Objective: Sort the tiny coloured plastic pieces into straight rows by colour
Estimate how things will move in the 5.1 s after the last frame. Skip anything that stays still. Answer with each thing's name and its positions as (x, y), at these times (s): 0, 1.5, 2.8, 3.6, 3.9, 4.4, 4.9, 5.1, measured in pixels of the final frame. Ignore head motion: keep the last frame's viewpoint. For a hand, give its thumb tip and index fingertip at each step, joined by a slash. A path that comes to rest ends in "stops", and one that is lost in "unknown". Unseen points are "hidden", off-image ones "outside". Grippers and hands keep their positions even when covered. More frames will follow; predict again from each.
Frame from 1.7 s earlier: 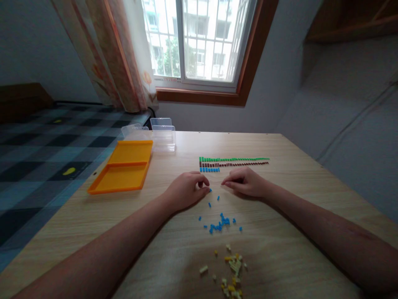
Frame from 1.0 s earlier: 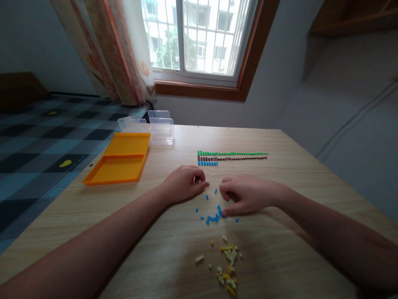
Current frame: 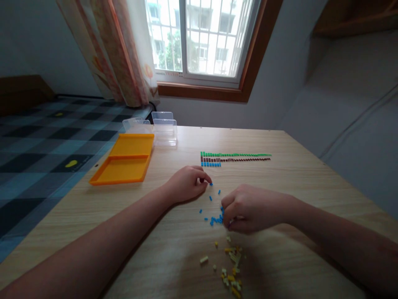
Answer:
small blue plastic piece: (211, 184) (213, 184) (216, 184) (217, 181) (216, 182) (224, 172) (224, 166) (224, 166)
small blue plastic piece: (225, 223) (235, 198) (221, 165) stops
right hand: (234, 225)/(231, 230) (238, 201)/(235, 201) (226, 168)/(221, 167) (226, 167)/(221, 165) (226, 180)/(220, 181) (229, 173)/(224, 174) (228, 167)/(224, 167) (229, 166)/(224, 167)

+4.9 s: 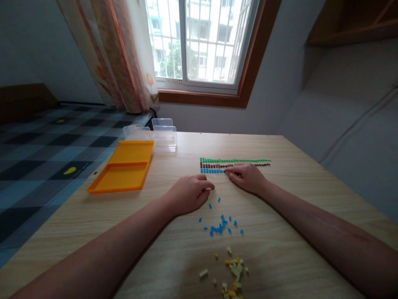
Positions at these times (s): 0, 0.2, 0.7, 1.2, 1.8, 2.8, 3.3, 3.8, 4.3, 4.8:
small blue plastic piece: (210, 206) (210, 206) (210, 206) (210, 197) stops
left hand: (209, 191)/(214, 192) (209, 191)/(213, 192) (207, 195)/(210, 197) (211, 202)/(205, 200) (215, 211)/(203, 200) (215, 218)/(203, 203) (215, 216)/(203, 204) (215, 219)/(203, 205) (214, 218)/(202, 204) (222, 226)/(208, 204)
right hand: (228, 173)/(224, 173) (229, 173)/(224, 173) (223, 199)/(221, 199) (223, 197)/(220, 198) (224, 216)/(224, 211) (228, 212)/(231, 205) (222, 213)/(228, 206) (226, 224)/(229, 208) (226, 206)/(227, 204) (225, 206)/(227, 203)

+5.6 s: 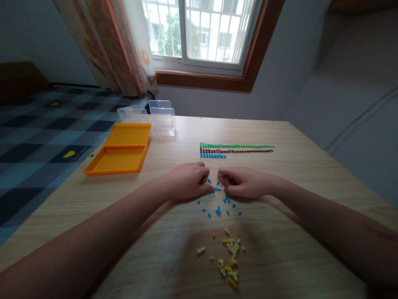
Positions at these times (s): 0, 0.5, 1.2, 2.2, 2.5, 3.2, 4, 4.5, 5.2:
small blue plastic piece: (218, 183) (218, 183) (221, 174) (226, 157) stops
small blue plastic piece: (209, 181) (209, 181) (209, 181) (209, 181) (209, 181) (209, 181) (227, 164) (228, 156) (228, 156)
left hand: (212, 190)/(202, 186) (209, 190)/(198, 183) (201, 184)/(195, 180) (204, 184)/(194, 179) (204, 185)/(194, 179) (204, 185)/(193, 179) (201, 176)/(190, 173) stops
right hand: (230, 190)/(227, 188) (230, 186)/(230, 182) (226, 178)/(221, 179) (232, 158)/(228, 156) (232, 159)/(228, 160) (230, 158)/(226, 158) (232, 166)/(226, 168) (232, 157)/(227, 158) (232, 158)/(228, 159)

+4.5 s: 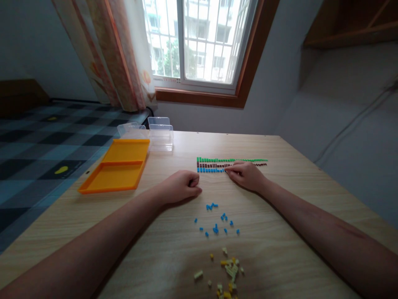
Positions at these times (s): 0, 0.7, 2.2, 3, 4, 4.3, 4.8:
small blue plastic piece: (216, 206) (216, 206) (233, 184) (231, 173) (227, 170) stops
small blue plastic piece: (208, 207) (208, 207) (207, 208) (205, 205) (204, 200) (205, 198) (207, 196)
left hand: (199, 192)/(189, 188) (199, 192)/(189, 189) (203, 208)/(208, 208) (202, 205)/(205, 206) (201, 199)/(202, 201) (201, 197)/(202, 199) (204, 193)/(205, 197)
right hand: (229, 172)/(224, 173) (229, 172)/(225, 173) (237, 183)/(234, 186) (234, 176)/(231, 177) (229, 171)/(226, 172) stops

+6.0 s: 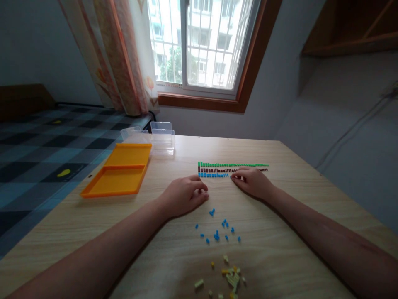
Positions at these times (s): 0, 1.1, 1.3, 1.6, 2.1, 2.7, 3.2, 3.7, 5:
small blue plastic piece: (214, 210) (214, 210) (214, 210) (214, 210) (219, 204) (235, 177) (235, 176) stops
small blue plastic piece: (211, 213) (211, 213) (211, 213) (211, 213) (212, 214) (211, 207) stops
left hand: (207, 195)/(206, 195) (207, 197)/(207, 197) (207, 197)/(207, 197) (205, 202)/(204, 204) (206, 215)/(212, 216) (205, 205)/(208, 207) stops
right hand: (234, 178)/(232, 180) (233, 176)/(229, 176) (234, 175)/(229, 175) (221, 206)/(216, 207) (223, 204)/(221, 207) (237, 177)/(239, 181) (238, 178)/(235, 180) (235, 176)/(231, 176) (236, 175)/(233, 176)

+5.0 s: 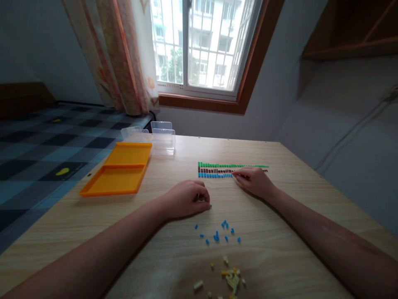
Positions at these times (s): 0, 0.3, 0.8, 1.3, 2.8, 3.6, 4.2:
small blue plastic piece: (210, 206) (210, 206) (211, 209) (228, 194) (231, 178) (237, 178) (237, 178)
left hand: (207, 206)/(207, 207) (201, 203)/(207, 206) (204, 210)/(210, 213) (200, 202)/(207, 205) (208, 207)/(205, 207) (219, 225)/(205, 212) (208, 223)/(201, 209)
right hand: (236, 176)/(233, 177) (227, 198)/(224, 201) (221, 213)/(215, 214) (232, 198)/(228, 201) (233, 182)/(229, 182) (238, 210)/(233, 222) (238, 212)/(234, 221)

